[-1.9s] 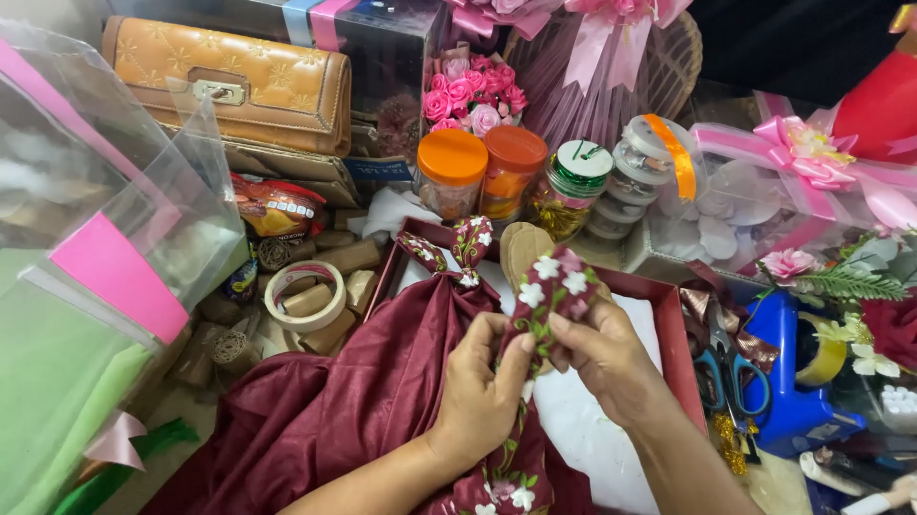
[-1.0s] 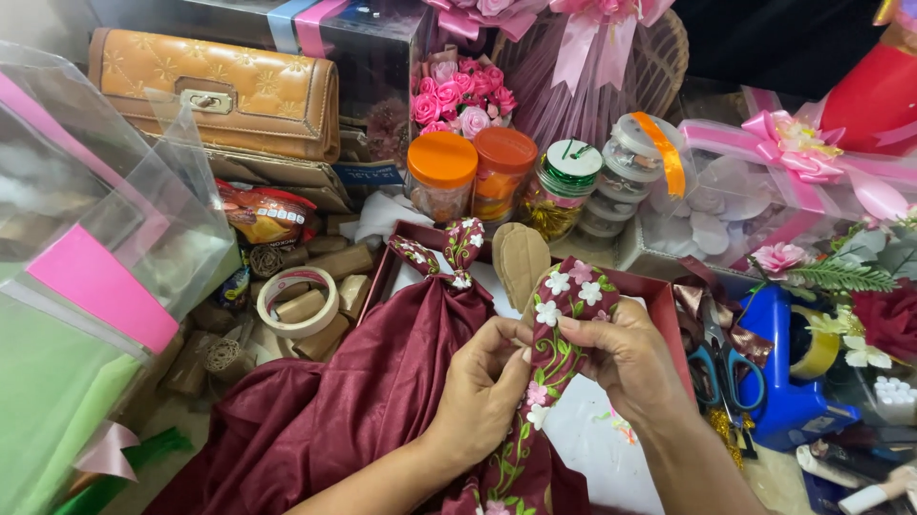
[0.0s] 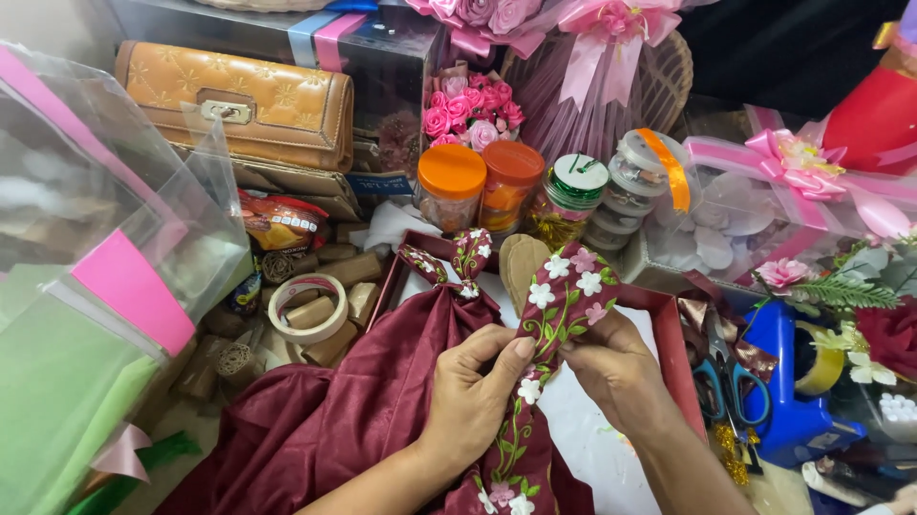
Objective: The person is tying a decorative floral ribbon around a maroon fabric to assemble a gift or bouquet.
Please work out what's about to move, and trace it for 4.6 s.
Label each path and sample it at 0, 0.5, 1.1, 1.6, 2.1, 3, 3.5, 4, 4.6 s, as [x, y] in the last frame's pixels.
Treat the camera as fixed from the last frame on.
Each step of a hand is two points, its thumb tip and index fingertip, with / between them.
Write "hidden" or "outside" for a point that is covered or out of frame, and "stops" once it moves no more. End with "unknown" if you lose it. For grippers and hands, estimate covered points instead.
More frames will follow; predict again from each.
maroon floral embroidered fabric: [545, 343] [537, 331] [540, 343] [543, 337] [559, 352] [528, 353] [508, 353] [509, 331] [511, 357]
left hand: [530, 343]/[536, 362] [523, 338]/[517, 334] [528, 341]/[520, 356] [532, 342]/[517, 366] [545, 358]/[542, 376] [537, 318]/[555, 330] [499, 291]/[541, 315] [540, 338]/[575, 340] [517, 315]/[559, 302]
right hand: [560, 346]/[548, 321] [555, 339]/[543, 310] [552, 345]/[543, 309] [551, 351]/[541, 330] [573, 326]/[562, 304] [494, 382]/[484, 361] [479, 388]/[498, 408] [513, 394]/[525, 397] [529, 350]/[513, 307]

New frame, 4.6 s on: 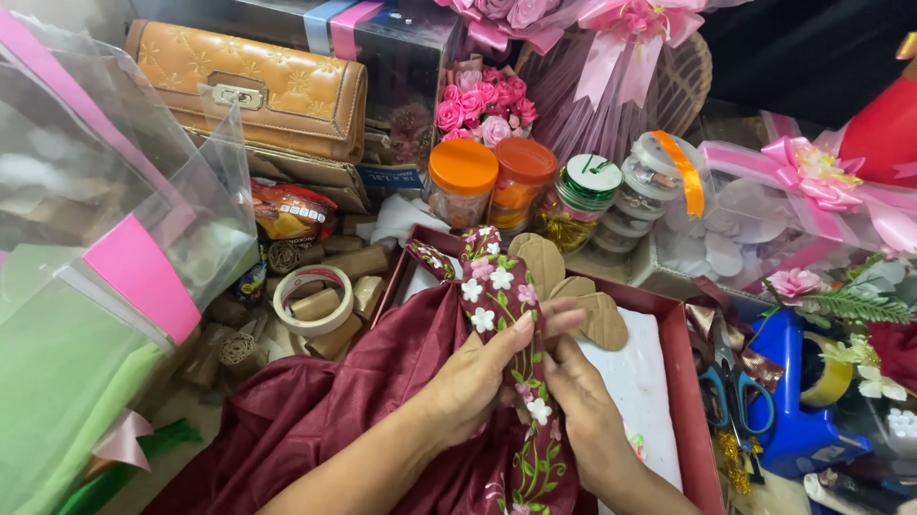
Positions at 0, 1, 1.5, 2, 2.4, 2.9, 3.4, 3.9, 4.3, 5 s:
maroon floral embroidered fabric: [524, 360] [567, 389] [565, 391] [580, 412] [580, 397] [572, 385] [563, 367] [581, 398] [594, 409] [572, 409]
left hand: [534, 318]/[574, 306] [595, 431]/[574, 452] [600, 424]/[565, 442] [603, 447]/[564, 442] [599, 438]/[567, 466] [589, 417]/[555, 453] [588, 395]/[556, 430] [579, 425]/[554, 403] [570, 431]/[549, 410] [578, 436]/[552, 396]
right hand: [543, 354]/[526, 309] [635, 344]/[614, 314] [585, 354]/[589, 348] [634, 416]/[619, 399] [606, 332]/[589, 354] [593, 328]/[581, 353] [620, 293]/[563, 309] [661, 321]/[635, 319] [665, 429]/[654, 412] [594, 417]/[577, 398]

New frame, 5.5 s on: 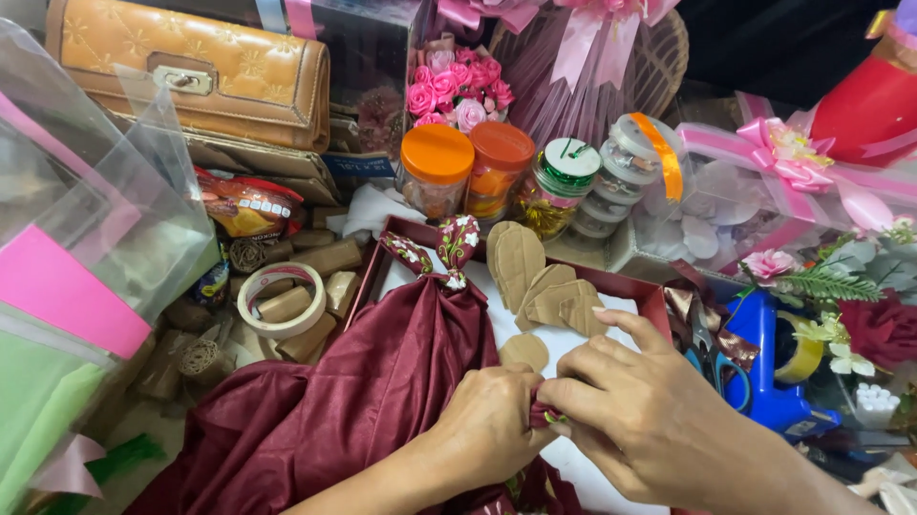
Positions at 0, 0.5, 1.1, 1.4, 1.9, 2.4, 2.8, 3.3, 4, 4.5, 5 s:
maroon floral embroidered fabric: [543, 413] [542, 408] [541, 389] [544, 359] [520, 330] [508, 364] [499, 360] [498, 361] [503, 365] stops
left hand: [567, 426]/[531, 416] [560, 419]/[525, 412] [575, 411]/[554, 422] [573, 389]/[523, 401] [540, 343]/[535, 328] [518, 323]/[518, 300] [508, 318]/[503, 295] [505, 315]/[506, 290] [508, 321]/[506, 294] [508, 316]/[500, 299] [514, 321]/[510, 306]
right hand: [565, 412]/[551, 406] [547, 425]/[564, 408] [548, 395]/[574, 390] [569, 366]/[532, 333] [540, 309]/[518, 305] [532, 320]/[527, 302] [541, 314]/[531, 272] [526, 333]/[514, 324] [517, 313]/[515, 322] [524, 306]/[491, 293] [552, 320]/[538, 306]

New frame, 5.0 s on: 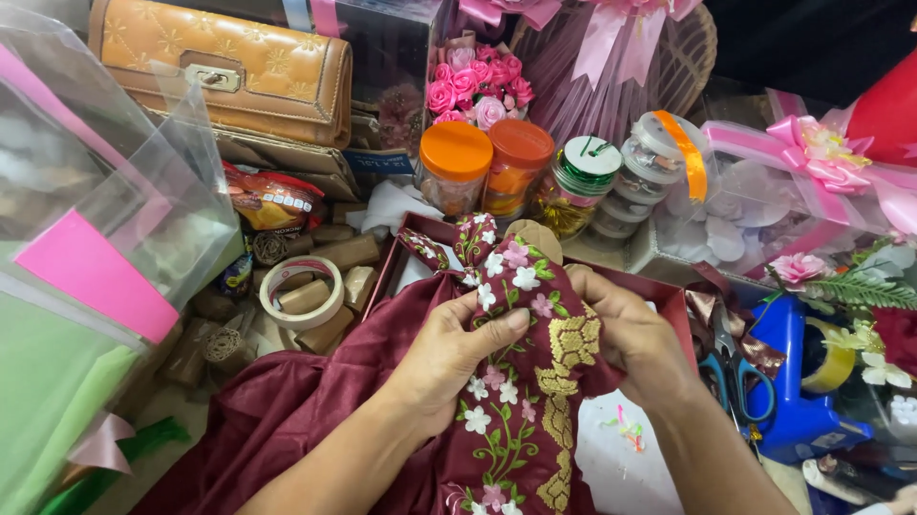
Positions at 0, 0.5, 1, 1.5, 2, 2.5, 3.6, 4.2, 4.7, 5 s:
maroon floral embroidered fabric: [519, 366] [518, 363] [518, 364] [520, 371] [505, 358] [518, 348] [530, 349] [533, 357] [550, 356] [539, 361]
left hand: [530, 319]/[527, 304] [518, 306]/[504, 291] [533, 322]/[532, 303] [546, 333]/[536, 269] [517, 300]/[509, 278] [496, 288]/[524, 284] [507, 313]/[522, 323] [536, 327]/[520, 294] [548, 362]/[547, 306] [532, 331]/[534, 346]
right hand: [569, 319]/[555, 305] [563, 290]/[559, 287] [543, 312]/[530, 285] [535, 311]/[519, 303] [531, 326]/[527, 307] [551, 314]/[544, 308] [559, 321]/[552, 319] [568, 308]/[546, 297] [547, 320]/[531, 285] [536, 334]/[535, 293]

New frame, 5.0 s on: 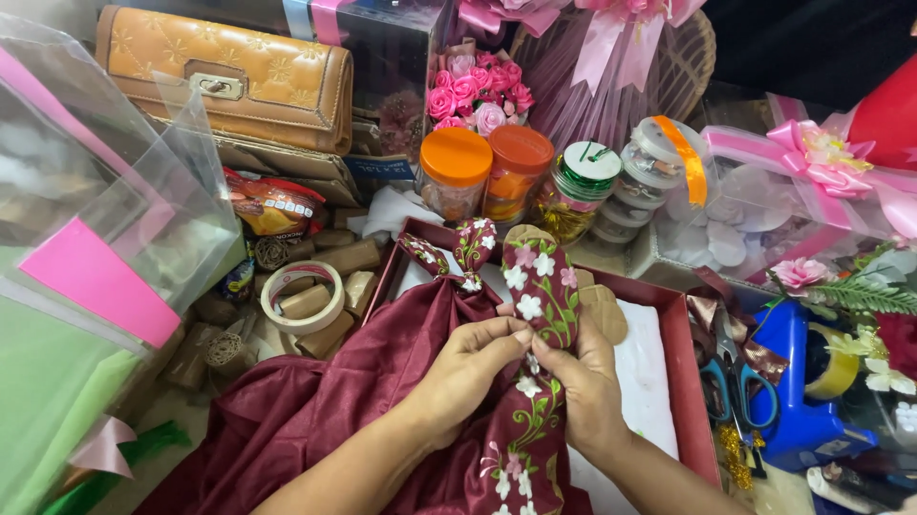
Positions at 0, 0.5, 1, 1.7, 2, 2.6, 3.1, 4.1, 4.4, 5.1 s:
maroon floral embroidered fabric: [537, 365] [568, 351] [556, 358] [540, 366] [538, 365] [536, 362] [532, 359] [536, 331] [535, 345] [518, 333]
left hand: [530, 334]/[532, 350] [531, 359]/[555, 333] [499, 298]/[517, 283] [507, 310]/[509, 277] [498, 319]/[495, 309] [507, 306]/[528, 274] [511, 315]/[496, 352] [557, 344]/[518, 362] [529, 319]/[541, 313] [554, 350]/[564, 310]
right hand: [535, 337]/[534, 297] [561, 320]/[548, 299] [548, 335]/[531, 324] [527, 345]/[519, 357] [531, 350]/[521, 335] [537, 340]/[533, 297] [540, 331]/[535, 297] [534, 334]/[522, 308] [514, 354]/[512, 329] [515, 363]/[515, 379]

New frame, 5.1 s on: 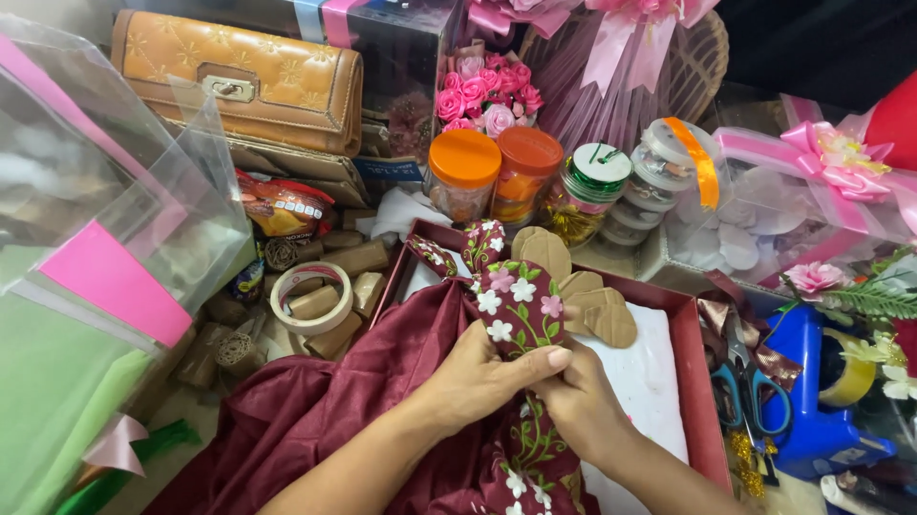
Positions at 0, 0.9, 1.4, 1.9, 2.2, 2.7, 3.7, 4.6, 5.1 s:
maroon floral embroidered fabric: [527, 336] [552, 369] [582, 379] [597, 387] [589, 384] [583, 384] [592, 371] [586, 390] [597, 408]
left hand: [564, 354]/[574, 313] [590, 397]/[587, 415] [597, 411]/[593, 406] [611, 423]/[572, 440] [597, 411]/[611, 436] [552, 375]/[544, 423] [572, 392]/[556, 428] [595, 417]/[555, 433] [598, 437]/[578, 449]
right hand: [524, 366]/[524, 382] [538, 335]/[514, 337] [599, 305]/[561, 311] [613, 311]/[573, 318] [609, 309]/[569, 312] [605, 308]/[567, 309] [634, 321]/[570, 307] [604, 350]/[576, 331] [644, 431]/[606, 372]

